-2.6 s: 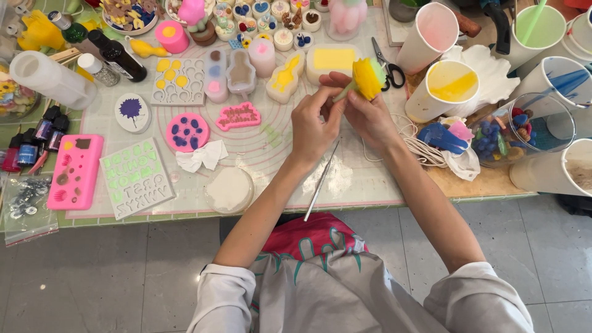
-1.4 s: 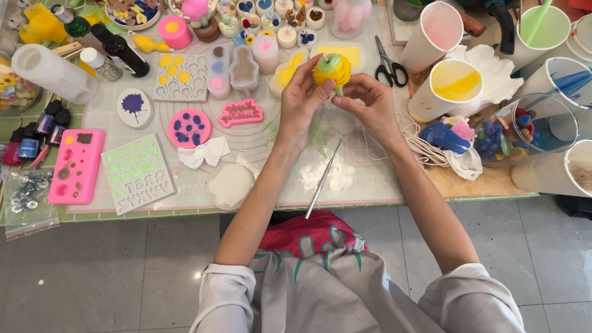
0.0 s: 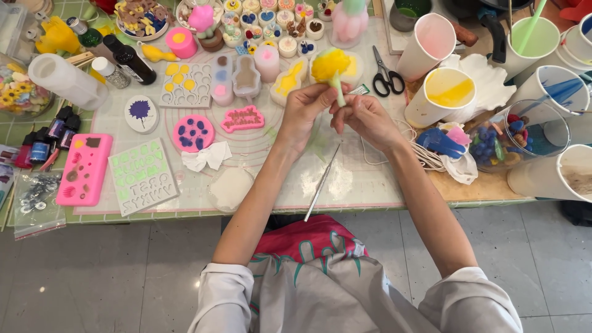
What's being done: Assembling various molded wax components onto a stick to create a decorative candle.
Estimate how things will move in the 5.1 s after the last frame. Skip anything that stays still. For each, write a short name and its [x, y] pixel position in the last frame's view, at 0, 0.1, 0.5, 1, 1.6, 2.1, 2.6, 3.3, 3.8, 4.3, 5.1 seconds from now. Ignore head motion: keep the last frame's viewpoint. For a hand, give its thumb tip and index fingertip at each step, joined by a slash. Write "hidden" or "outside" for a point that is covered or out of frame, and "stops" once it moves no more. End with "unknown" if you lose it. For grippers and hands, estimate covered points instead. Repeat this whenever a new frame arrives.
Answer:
yellow wax flower with green stem: [331, 68] [330, 67] [336, 75] [325, 75] [323, 69] [315, 57] [280, 38] [353, 72] [347, 70] outside outside
left hand: [335, 92]/[345, 90] [337, 92]/[339, 89] [345, 98]/[352, 95] [340, 97]/[334, 85] [330, 88]/[339, 88] [327, 74]/[321, 64] [293, 50]/[288, 43] [347, 85]/[342, 82] [344, 85]/[344, 75] outside outside
right hand: [358, 97]/[336, 110] [353, 98]/[336, 104] [350, 103]/[338, 114] [360, 85]/[330, 104] [344, 101]/[326, 90] [351, 87]/[324, 97] [351, 83]/[327, 91] [353, 94]/[345, 75] [357, 95]/[344, 79] [361, 96]/[340, 83] [361, 106]/[337, 102]

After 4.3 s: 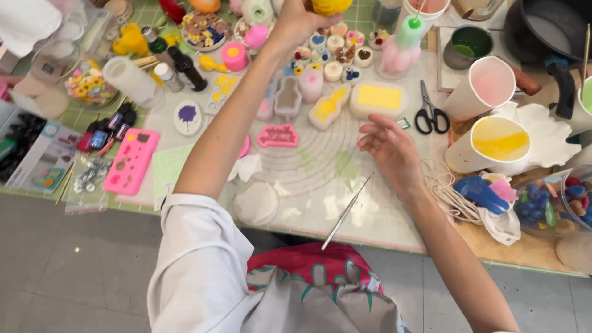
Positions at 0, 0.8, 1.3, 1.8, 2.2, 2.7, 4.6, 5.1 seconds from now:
yellow wax flower with green stem: [330, 6] [358, 14] [353, 14] [353, 14] [353, 14] [353, 14] hidden hidden
white wax flower with green stem: [258, 10] [258, 10] [258, 10] [260, 5] [261, 1] outside [386, 57] [410, 72]
left hand: [340, 17]/[334, 4] [346, 9]/[353, 4] unknown
right hand: [391, 133]/[372, 118] [390, 142]/[367, 136] [384, 151]/[363, 149] [385, 154]/[362, 151] [377, 149]/[356, 149] [378, 130]/[356, 137] [406, 75]/[390, 81] [415, 101]/[400, 97]

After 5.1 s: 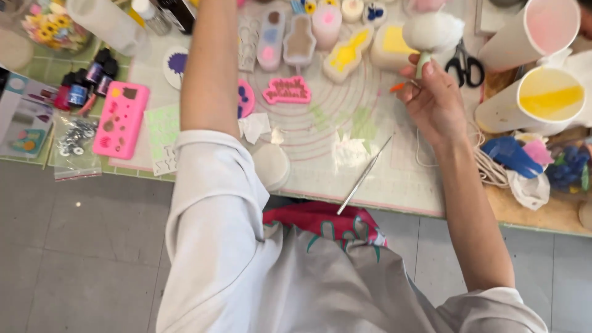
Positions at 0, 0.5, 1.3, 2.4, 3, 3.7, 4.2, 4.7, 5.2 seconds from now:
white wax flower with green stem: [432, 34] [425, 72] hidden [449, 73] [474, 72] [472, 71] [482, 71] [479, 73] [466, 75]
small pale green wax leaf: hidden hidden hidden [379, 75] [388, 84] [388, 88] [383, 95] stops
right hand: [431, 67]/[414, 62] [421, 74]/[412, 71] [418, 61]/[408, 67] [390, 83]/[400, 76] [400, 80]/[419, 72] [408, 78]/[418, 76] [411, 78]/[428, 74] [406, 80]/[426, 76] [401, 86]/[418, 80]

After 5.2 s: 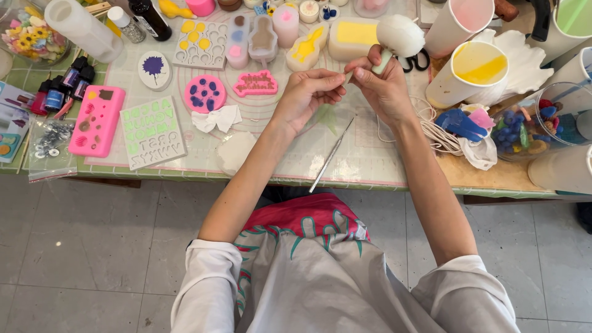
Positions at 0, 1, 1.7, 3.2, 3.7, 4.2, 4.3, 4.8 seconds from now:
white wax flower with green stem: [400, 37] [401, 43] [389, 49] hidden [366, 68] [383, 52] [384, 52] [371, 53]
small pale green wax leaf: [347, 79] [349, 72] [336, 77] hidden hidden hidden hidden [364, 69]
right hand: [359, 68]/[373, 63] [355, 68]/[374, 66] [345, 81]/[366, 75] [343, 97]/[339, 89] [347, 83]/[336, 96] [378, 74]/[367, 83] [377, 73]/[365, 82] [362, 79]/[358, 93]

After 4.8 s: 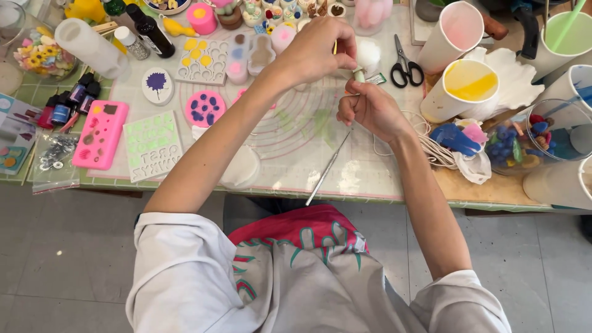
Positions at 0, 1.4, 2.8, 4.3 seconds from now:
left hand: [353, 65]/[347, 57] [357, 63]/[351, 53] [339, 79]/[371, 75] [330, 83]/[372, 78]
right hand: [357, 82]/[353, 95] [362, 81]/[363, 95] [366, 84]/[367, 98] [371, 85]/[366, 101]

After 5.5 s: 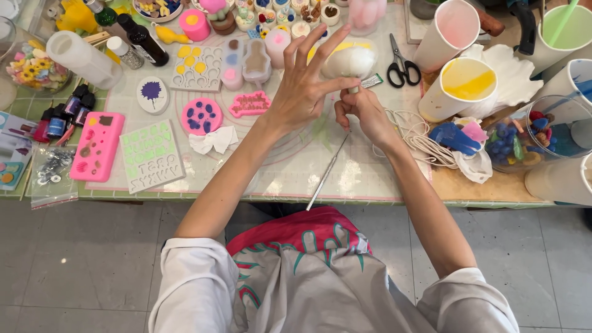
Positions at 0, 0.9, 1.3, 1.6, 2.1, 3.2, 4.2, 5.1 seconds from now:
white wax flower with green stem: [349, 63] [385, 54] [390, 59] [390, 60] [386, 60] [383, 57] [395, 59] [420, 55]
thin pale green wax leaf: hidden hidden hidden hidden hidden [327, 80] [335, 75] [345, 68]
left hand: [327, 84]/[357, 84] [314, 105]/[321, 96] [310, 142]/[303, 132] [310, 141]/[309, 129] [314, 143]/[309, 133] [323, 66]/[319, 75] [328, 63]/[323, 71] [328, 68]/[331, 89]
right hand: [348, 96]/[347, 103] [365, 78]/[357, 82] [365, 74]/[359, 78] [365, 75]/[359, 78] [362, 77]/[356, 80] [338, 93]/[359, 86] [344, 83]/[365, 83] [363, 72]/[385, 77]

